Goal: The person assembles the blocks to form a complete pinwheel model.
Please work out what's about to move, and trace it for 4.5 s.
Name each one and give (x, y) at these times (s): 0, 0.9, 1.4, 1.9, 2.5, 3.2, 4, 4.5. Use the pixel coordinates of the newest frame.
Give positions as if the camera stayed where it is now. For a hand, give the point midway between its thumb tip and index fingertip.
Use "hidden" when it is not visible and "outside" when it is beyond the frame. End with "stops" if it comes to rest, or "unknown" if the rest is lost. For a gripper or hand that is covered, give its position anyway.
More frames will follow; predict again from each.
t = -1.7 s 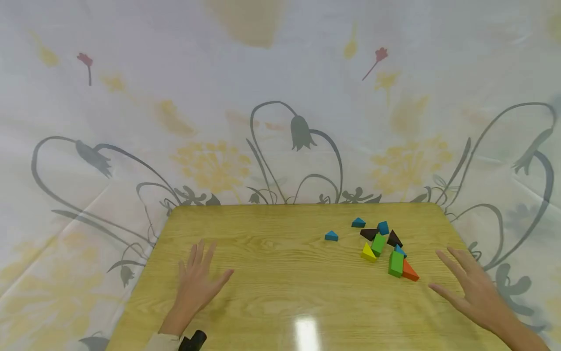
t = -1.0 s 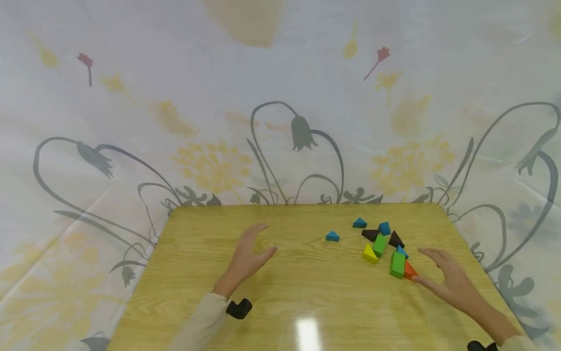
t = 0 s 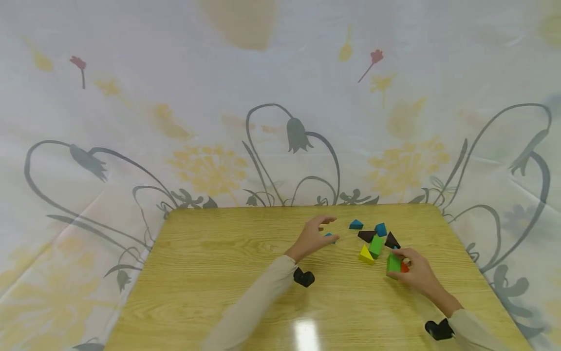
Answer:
green rectangular block: (376, 247) (378, 244) (378, 249) (376, 246) (352, 237) (317, 252) (300, 311) (299, 321)
green rectangular block: (394, 265) (394, 265) (394, 265) (394, 266) (393, 264) (392, 264) (387, 261) (380, 249)
left hand: (341, 226) (382, 241) (380, 246) (381, 245) (356, 235) (320, 252) (305, 311) (305, 322)
right hand: (389, 261) (392, 263) (392, 264) (393, 264) (391, 263) (389, 262) (385, 259) (377, 248)

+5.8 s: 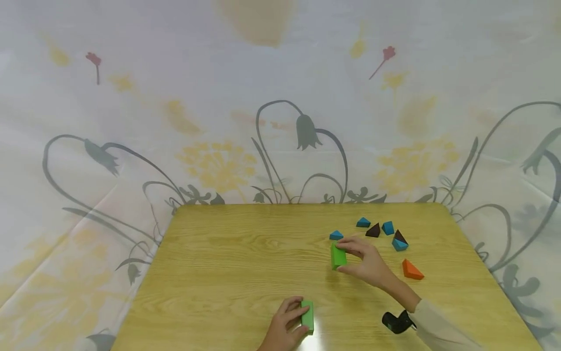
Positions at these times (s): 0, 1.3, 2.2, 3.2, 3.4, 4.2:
green rectangular block: (338, 256) (306, 286) stops
left hand: (312, 314) (310, 311) (311, 313) (316, 303) stops
right hand: (338, 255) (305, 285) (306, 288) (323, 263) (329, 254) (337, 233)

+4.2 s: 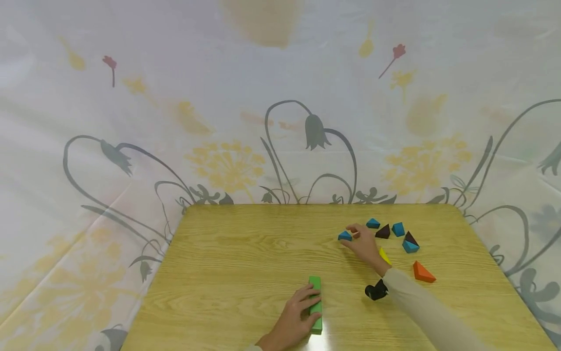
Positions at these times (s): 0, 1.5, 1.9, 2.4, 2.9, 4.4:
small blue triangular block: (345, 236) (336, 238) (330, 243) (325, 249) (322, 257) (312, 272)
right hand: (345, 234) (338, 236) (332, 240) (328, 245) (324, 254) (313, 268)

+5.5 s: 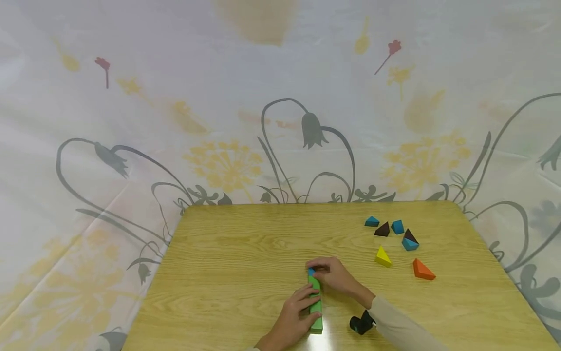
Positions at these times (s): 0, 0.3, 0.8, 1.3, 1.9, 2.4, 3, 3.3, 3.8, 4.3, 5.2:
orange triangular block: (422, 270) (422, 270) (422, 270) (422, 270) (422, 270) (422, 270) (422, 270) (423, 269) (424, 268) (423, 266) (407, 260)
right hand: (311, 268) (315, 264) (338, 259) (367, 256) (399, 255) (421, 258) (426, 268) (426, 267) (427, 264) (427, 265) (412, 259)

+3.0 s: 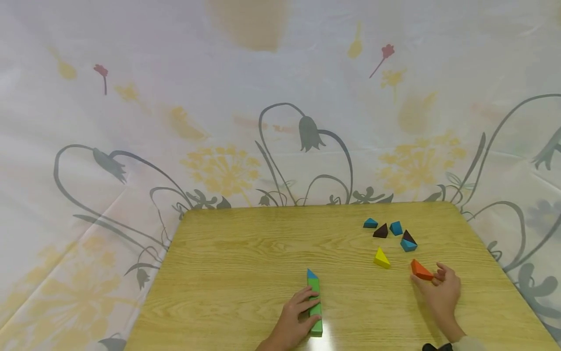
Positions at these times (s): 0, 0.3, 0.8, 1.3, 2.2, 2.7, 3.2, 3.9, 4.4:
orange triangular block: (421, 271) (422, 270) (423, 268) (421, 267) (405, 261) (379, 256) (362, 259) (343, 261) (329, 263)
right hand: (424, 268) (425, 267) (425, 265) (426, 266) (411, 260) (385, 256) (368, 257) (349, 260) (336, 262)

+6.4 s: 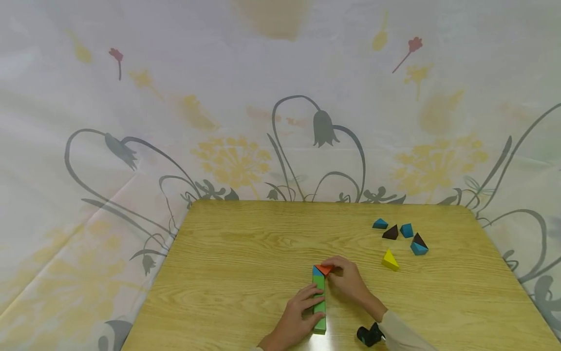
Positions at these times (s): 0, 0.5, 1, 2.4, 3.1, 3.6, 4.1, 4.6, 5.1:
right hand: (327, 268) (320, 265) (319, 266) (362, 250) (396, 241) (414, 242) (422, 244) stops

